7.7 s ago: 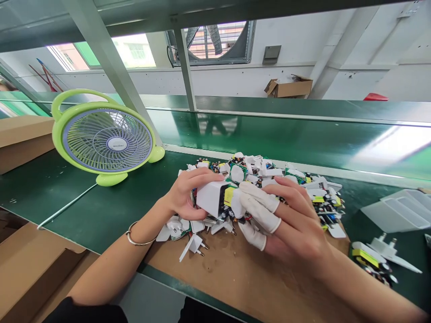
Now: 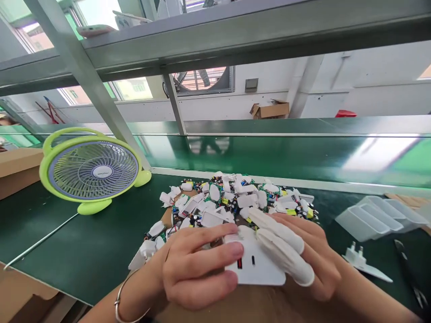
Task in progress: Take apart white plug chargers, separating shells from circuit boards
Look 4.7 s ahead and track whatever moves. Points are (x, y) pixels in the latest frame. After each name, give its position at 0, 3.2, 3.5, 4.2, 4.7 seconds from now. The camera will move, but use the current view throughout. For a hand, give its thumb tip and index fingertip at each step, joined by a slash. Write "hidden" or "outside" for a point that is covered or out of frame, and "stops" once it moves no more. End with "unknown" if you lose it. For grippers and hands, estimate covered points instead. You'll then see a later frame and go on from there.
black tweezers: (410, 274) (399, 264) outside outside outside

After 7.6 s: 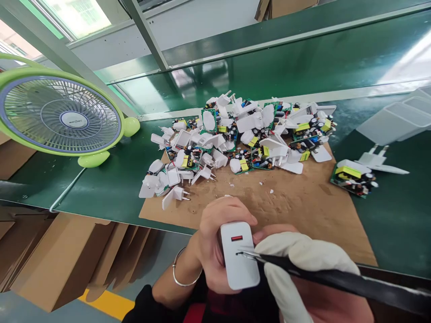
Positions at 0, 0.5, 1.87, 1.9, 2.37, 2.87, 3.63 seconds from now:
black tweezers: (333, 279) hidden (324, 270) (318, 263) (335, 285) (333, 294) (333, 286)
left hand: (262, 294)/(257, 231) (263, 294)/(257, 232) (248, 282)/(254, 229) (249, 284)/(255, 229) (254, 286)/(253, 230) (258, 289)/(257, 229) (245, 306)/(255, 228)

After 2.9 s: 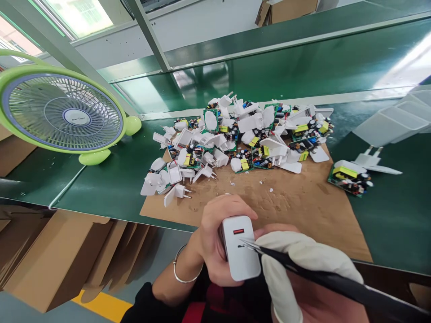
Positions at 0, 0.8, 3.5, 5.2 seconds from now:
white USB charger with red port: (240, 248) (239, 249) (234, 274) (264, 244)
black tweezers: (330, 281) (331, 273) (334, 293) (289, 195)
left hand: (260, 278)/(258, 224) (248, 293)/(256, 222) (247, 281)/(249, 251) (271, 262)/(260, 226)
right hand: (263, 258)/(297, 259) (269, 256)/(295, 259) (255, 267)/(284, 290) (299, 234)/(282, 219)

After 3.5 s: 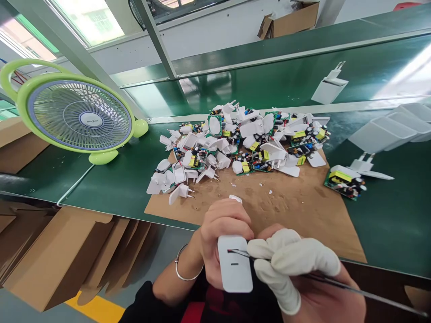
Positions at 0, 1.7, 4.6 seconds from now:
white USB charger with red port: (234, 262) (262, 239) (186, 170)
black tweezers: (323, 280) (288, 196) (288, 196)
left hand: (246, 267)/(248, 243) (269, 257)/(258, 220) (195, 182)/(177, 156)
right hand: (253, 256)/(278, 270) (294, 229)/(279, 217) (205, 83)/(211, 87)

